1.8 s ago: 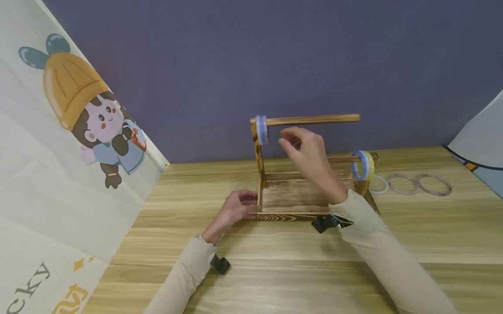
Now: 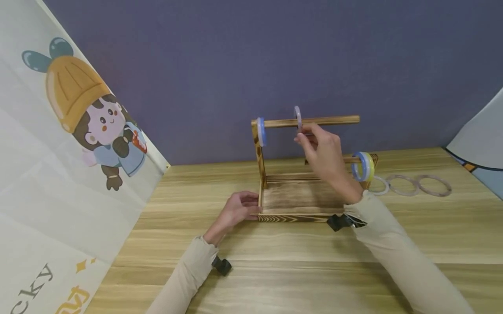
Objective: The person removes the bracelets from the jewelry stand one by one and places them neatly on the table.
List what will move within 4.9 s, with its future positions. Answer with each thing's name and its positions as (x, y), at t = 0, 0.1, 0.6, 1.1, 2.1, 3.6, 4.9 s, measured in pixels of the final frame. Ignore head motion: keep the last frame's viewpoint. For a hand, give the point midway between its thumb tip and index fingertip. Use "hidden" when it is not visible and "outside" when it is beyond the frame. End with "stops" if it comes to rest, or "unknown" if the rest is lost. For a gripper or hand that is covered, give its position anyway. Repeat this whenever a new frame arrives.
gray-purple bracelet: (299, 120) (303, 119) (326, 115) (345, 116) (393, 139) (394, 204) (389, 208)
right hand: (300, 132) (304, 131) (328, 127) (352, 128) (413, 143) (404, 191) (398, 200)

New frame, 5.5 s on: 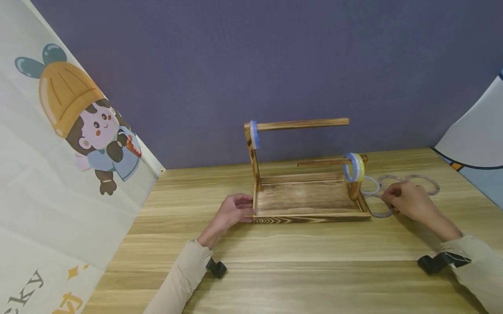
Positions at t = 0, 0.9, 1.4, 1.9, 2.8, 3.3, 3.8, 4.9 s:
blue bracelet: (255, 134) (255, 134) (255, 134) (255, 134) (258, 134) (269, 130) (282, 126) (350, 132)
right hand: (388, 197) (353, 161) (286, 150) (260, 143) (261, 144) (269, 139) (284, 135) (359, 138)

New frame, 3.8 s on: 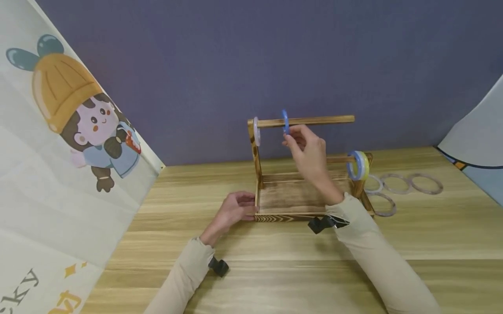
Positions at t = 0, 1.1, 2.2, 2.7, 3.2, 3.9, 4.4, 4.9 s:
blue bracelet: (286, 123) (354, 132) (414, 182) (417, 198) (413, 203) stops
right hand: (288, 133) (365, 136) (430, 170) (428, 189) (424, 198) (422, 198) (423, 194) (415, 177)

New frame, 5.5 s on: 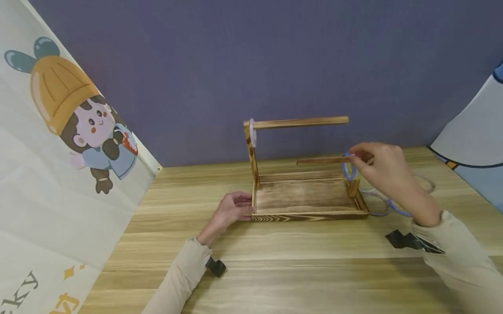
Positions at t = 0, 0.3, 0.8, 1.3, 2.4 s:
pale lilac bracelet: (253, 133) (253, 133) (253, 133) (258, 131) (311, 122)
right hand: (354, 156) (308, 153) (255, 143) (260, 140) (317, 130)

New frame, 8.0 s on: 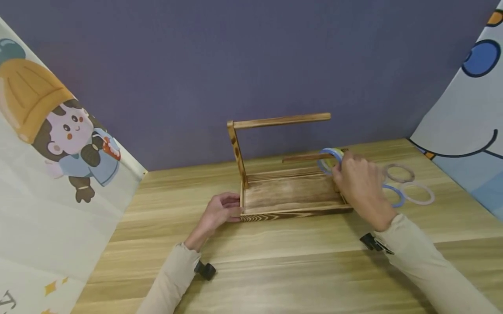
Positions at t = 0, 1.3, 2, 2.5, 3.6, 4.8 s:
blue bracelet: (329, 162) (318, 163) (301, 160) (282, 166) (349, 190) (371, 223)
right hand: (349, 168) (327, 164) (307, 162) (292, 166) (367, 186) (386, 218)

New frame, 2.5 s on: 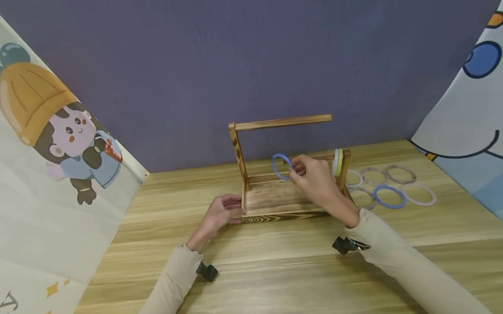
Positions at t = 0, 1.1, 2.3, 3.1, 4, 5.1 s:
blue bracelet: (283, 167) (351, 191) (373, 224) stops
right hand: (294, 167) (368, 187) (387, 220) (386, 215) (353, 168) (336, 165)

